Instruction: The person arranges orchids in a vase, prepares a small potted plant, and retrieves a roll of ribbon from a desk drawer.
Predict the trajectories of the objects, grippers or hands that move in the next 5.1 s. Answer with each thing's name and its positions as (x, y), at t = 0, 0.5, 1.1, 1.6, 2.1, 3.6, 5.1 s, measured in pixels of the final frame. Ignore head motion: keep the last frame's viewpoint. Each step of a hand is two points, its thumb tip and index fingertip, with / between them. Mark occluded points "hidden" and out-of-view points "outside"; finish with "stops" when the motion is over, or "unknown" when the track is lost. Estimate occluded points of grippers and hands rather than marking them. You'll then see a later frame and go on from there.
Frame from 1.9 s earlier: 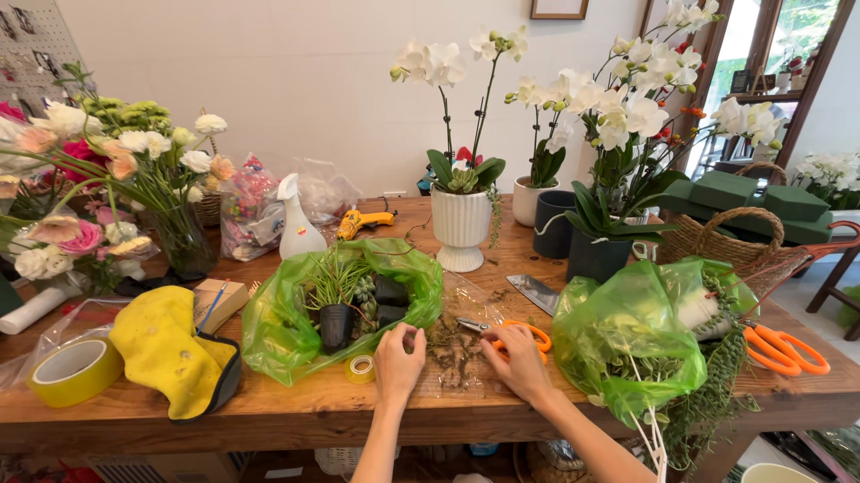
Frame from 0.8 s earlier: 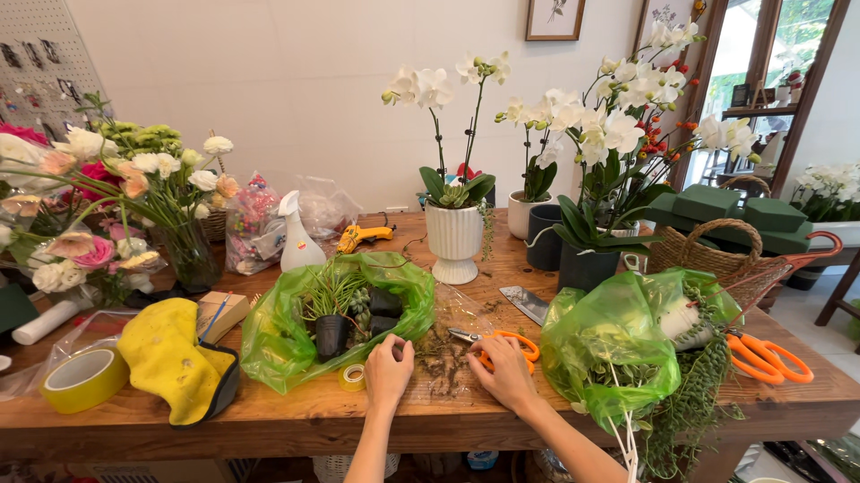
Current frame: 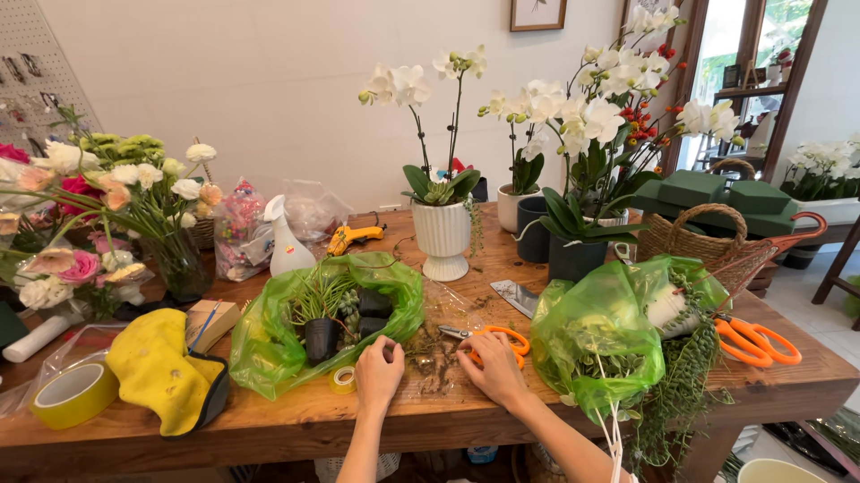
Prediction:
right hand: (450, 350)/(453, 353) (448, 349)/(450, 346) (448, 348)/(451, 346) (442, 345)/(444, 344) (445, 351)/(438, 342) (446, 352)/(448, 341) (449, 353)/(449, 340)

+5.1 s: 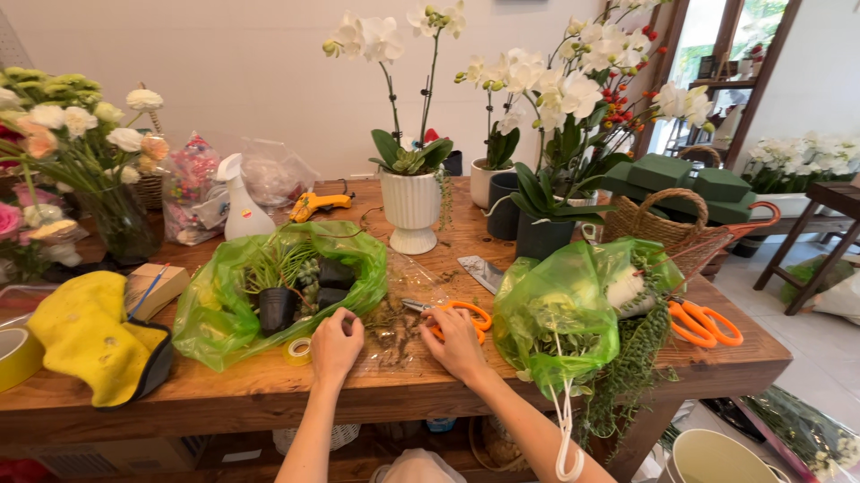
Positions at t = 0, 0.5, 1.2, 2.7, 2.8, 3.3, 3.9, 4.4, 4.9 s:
white orchid in dark pot: (547, 209) (547, 209) (547, 209) (547, 209) (547, 209) (547, 209) (559, 209) (556, 211) (510, 203)
orange-handled pruning shears: (453, 314) (453, 314) (453, 314) (453, 314) (448, 319) (429, 304) (398, 279) (418, 281) (405, 296)
clear plastic sheet with root debris: (396, 327) (396, 327) (396, 327) (396, 327) (396, 327) (380, 317) (373, 284) (378, 281) (386, 263)
left hand: (367, 320)/(364, 321) (366, 320)/(363, 321) (390, 323)/(395, 316) (506, 325)/(509, 306) (500, 340)/(504, 322) (468, 329)/(473, 318) (435, 304)/(439, 293) (436, 287)/(438, 270) (421, 275)/(419, 251)
right hand: (412, 325)/(412, 312) (412, 326)/(411, 313) (430, 389)/(426, 362) (519, 356)/(523, 331) (508, 318)/(514, 296) (565, 220)/(563, 248) (556, 217)/(567, 221) (564, 222)/(571, 221) (525, 216)/(533, 220)

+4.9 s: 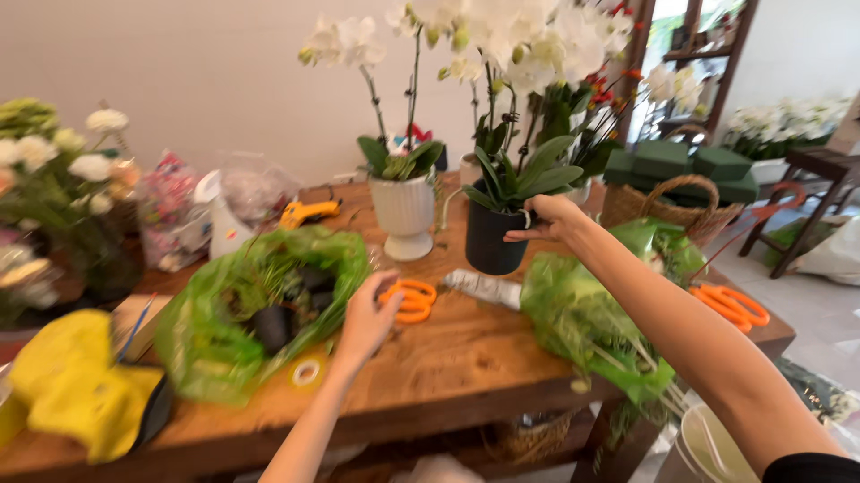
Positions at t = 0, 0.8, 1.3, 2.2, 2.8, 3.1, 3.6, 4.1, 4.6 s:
white orchid in dark pot: (500, 201) (446, 292) stops
left hand: (413, 285)/(410, 259) (411, 309)/(397, 293) (448, 278)/(420, 257) (393, 197)/(393, 209) (435, 228)/(430, 205) (426, 223)/(427, 208) (442, 227)/(432, 220) (441, 210)/(434, 202) (444, 212)/(435, 204)
right hand: (516, 213)/(524, 215) (468, 291)/(481, 284) (476, 264)/(474, 264) (473, 276)/(491, 287) (456, 197)/(464, 166) (443, 217)/(447, 223) (437, 213)/(433, 211) (451, 214)/(449, 214) (458, 217)/(452, 217)

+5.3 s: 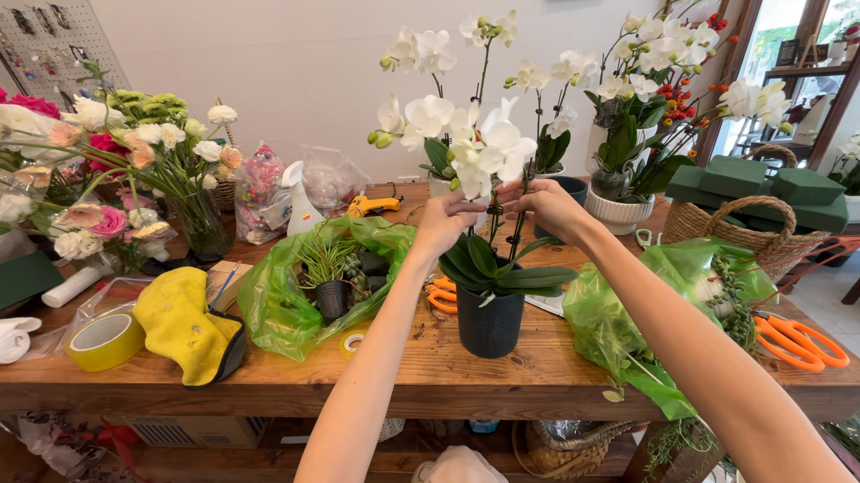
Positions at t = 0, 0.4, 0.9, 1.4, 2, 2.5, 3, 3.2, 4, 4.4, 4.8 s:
left hand: (486, 216)/(479, 188) (494, 215)/(499, 192) (492, 208)/(498, 195) (499, 206)/(489, 179) (500, 204)/(490, 178) (476, 196)/(478, 182) (474, 194)/(474, 163) (467, 197)/(465, 164) (438, 275)/(445, 261) (422, 284)/(431, 271) (400, 294)/(408, 285)
right hand: (504, 208)/(486, 189) (494, 204)/(485, 194) (492, 203)/(487, 196) (505, 169)/(507, 152) (503, 163)/(509, 148) (527, 142)/(524, 159) (522, 143)/(519, 154) (506, 156)/(511, 146) (502, 301)/(495, 305) (521, 332)/(518, 314) (514, 349)/(532, 329)

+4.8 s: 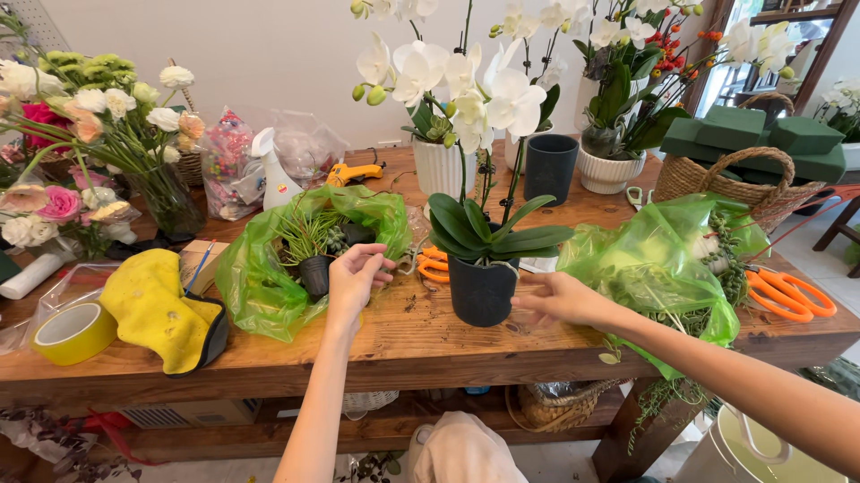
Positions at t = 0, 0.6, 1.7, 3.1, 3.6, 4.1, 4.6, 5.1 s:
white orchid in dark pot: (484, 247) (483, 246) (480, 244) (483, 246) (489, 243) (487, 238) (500, 232) (498, 230)
left hand: (384, 258)/(392, 249) (418, 270)/(424, 259) (449, 249)/(441, 232) (465, 256)/(449, 252) (513, 304)/(465, 268) (514, 290)/(456, 258) (522, 286)/(467, 258) (510, 286)/(469, 257)
right hand: (500, 306)/(516, 286) (470, 281)/(511, 258) (478, 284)/(502, 240) (485, 282)/(508, 249) (507, 385)/(495, 306) (520, 347)/(507, 299) (528, 250)/(537, 278) (510, 233)/(528, 273)

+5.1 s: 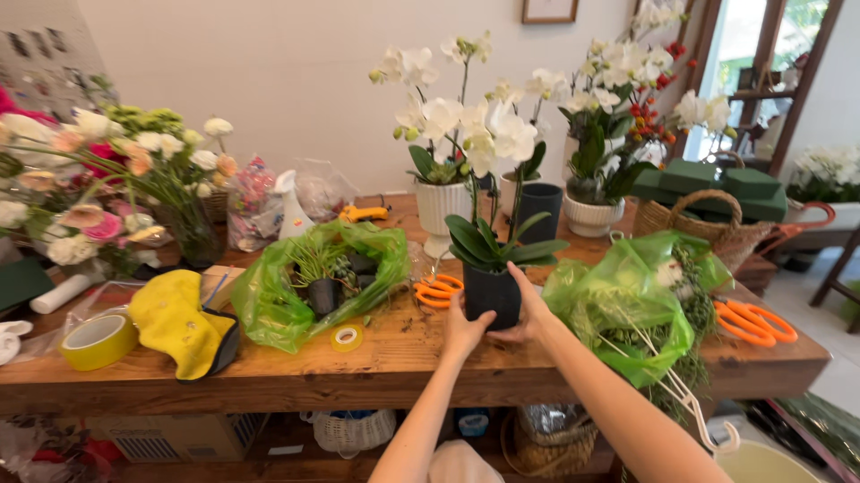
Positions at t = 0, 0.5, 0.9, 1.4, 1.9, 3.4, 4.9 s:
white orchid in dark pot: (493, 258) (495, 260) (512, 217) (552, 216) stops
left hand: (503, 309)/(467, 284) (522, 295)/(466, 259) (537, 249)/(482, 205) (518, 245)/(497, 218) (454, 271)/(453, 259) (361, 310)/(328, 308) (347, 306)/(327, 308)
right hand: (502, 257)/(521, 301) (490, 268)/(515, 281) (517, 233)/(523, 244) (547, 229)/(557, 241) (551, 224)/(567, 233) (448, 314)/(454, 288) (429, 309)/(421, 275)

